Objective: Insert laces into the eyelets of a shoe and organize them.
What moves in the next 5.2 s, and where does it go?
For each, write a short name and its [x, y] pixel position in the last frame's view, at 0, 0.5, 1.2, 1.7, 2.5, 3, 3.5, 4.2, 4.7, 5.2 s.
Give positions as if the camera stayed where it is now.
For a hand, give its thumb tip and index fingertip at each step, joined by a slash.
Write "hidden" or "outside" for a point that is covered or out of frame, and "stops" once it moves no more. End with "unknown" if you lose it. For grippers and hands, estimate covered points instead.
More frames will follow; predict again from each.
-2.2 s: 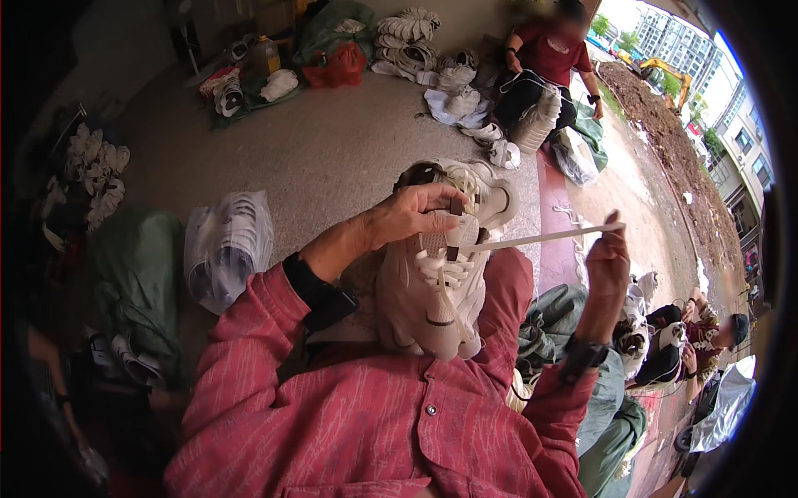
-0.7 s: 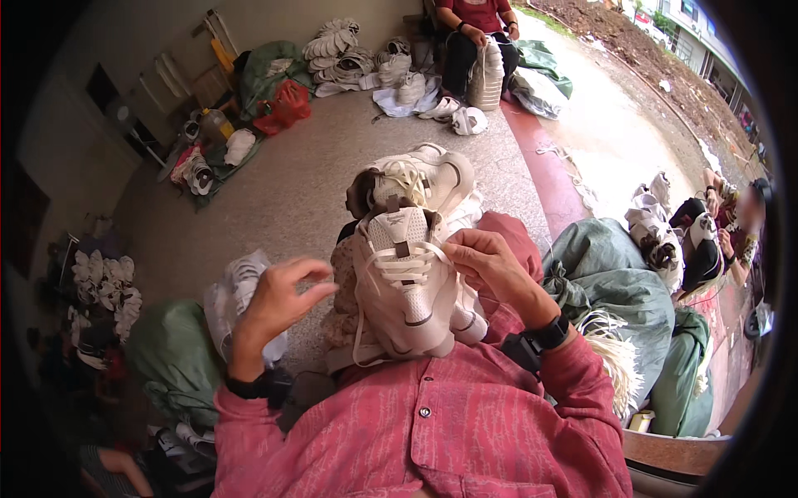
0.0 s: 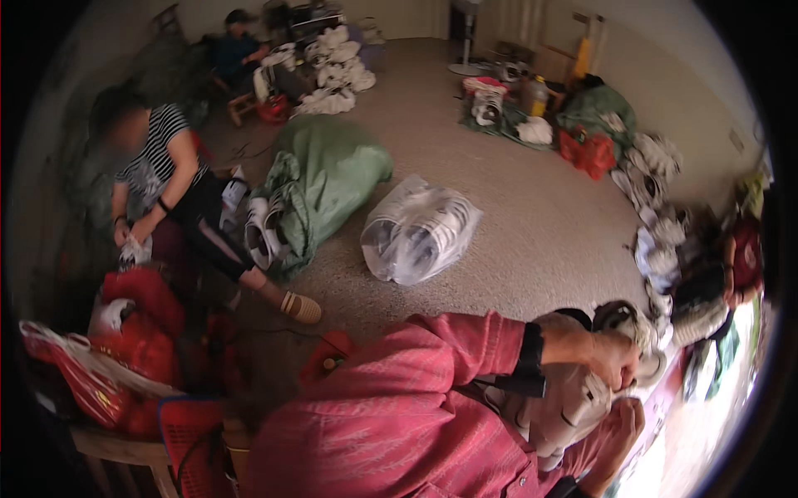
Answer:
white sneaker upper: [574, 408] [585, 408] [591, 400] [586, 397] [563, 393] [571, 392] [571, 388] [582, 393] [582, 393] [565, 393]
white flat shoelace: [603, 393] [612, 390] [619, 370] [615, 360] [595, 383] [604, 389] [604, 379] [608, 375] [616, 373] [591, 361]
left hand: [613, 386]/[618, 387] [619, 384]/[621, 387] [640, 313]/[642, 303] [628, 318]/[632, 301] [587, 382]/[601, 358] [588, 386]/[598, 362] [601, 372]/[606, 360] [467, 254]/[461, 261] [474, 177]/[484, 179] [585, 341]/[580, 342]
right hand: [626, 402]/[620, 412] [630, 395]/[640, 372] [634, 397]/[637, 376] [630, 384]/[635, 373] [657, 339]/[649, 344] [662, 367]/[649, 364] [668, 335]/[657, 338] [662, 459]/[671, 443] outside [598, 382]/[600, 373]

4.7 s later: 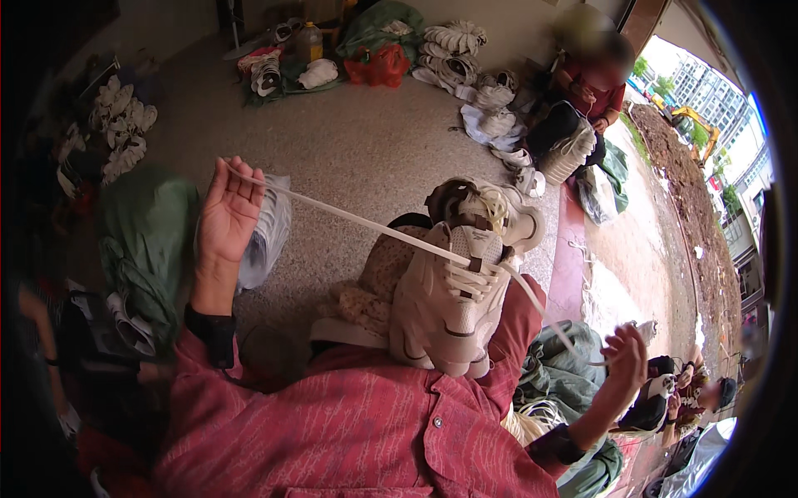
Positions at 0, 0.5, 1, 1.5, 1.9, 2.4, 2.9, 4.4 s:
white sneaker upper: [456, 294] [438, 303] [436, 306] [437, 306] [452, 301] [453, 305] stops
white flat shoelace: [464, 264] [442, 260] [443, 268] [450, 267] [462, 274] [465, 278] [466, 269] [472, 273]
left hand: [217, 165]/[226, 161] [422, 245]/[419, 249] [434, 255]/[425, 261] [444, 250]/[434, 250] [435, 264]/[452, 246] [447, 265]/[445, 251] [453, 278]/[443, 264] [441, 279]/[439, 269]
right hand: [640, 355]/[642, 336] [463, 277]/[461, 264] [455, 279]/[458, 272] [457, 286]/[458, 275] [486, 245]/[484, 238] [480, 236]/[477, 230] [532, 204]/[521, 211] [499, 272]/[499, 266]

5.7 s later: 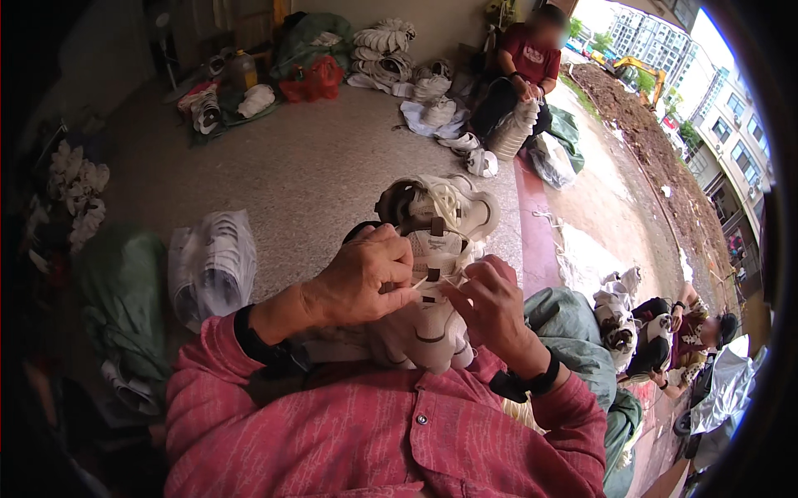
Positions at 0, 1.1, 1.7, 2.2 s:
white flat shoelace: [431, 281] [445, 267] [440, 259] [441, 262]
left hand: [412, 292]/[405, 284] [446, 231]/[454, 230] [433, 267]/[465, 235] [437, 243]/[451, 240]
right hand: [447, 297]/[457, 284] [495, 187]/[490, 194] [460, 217]/[457, 215] [493, 257]/[493, 257]

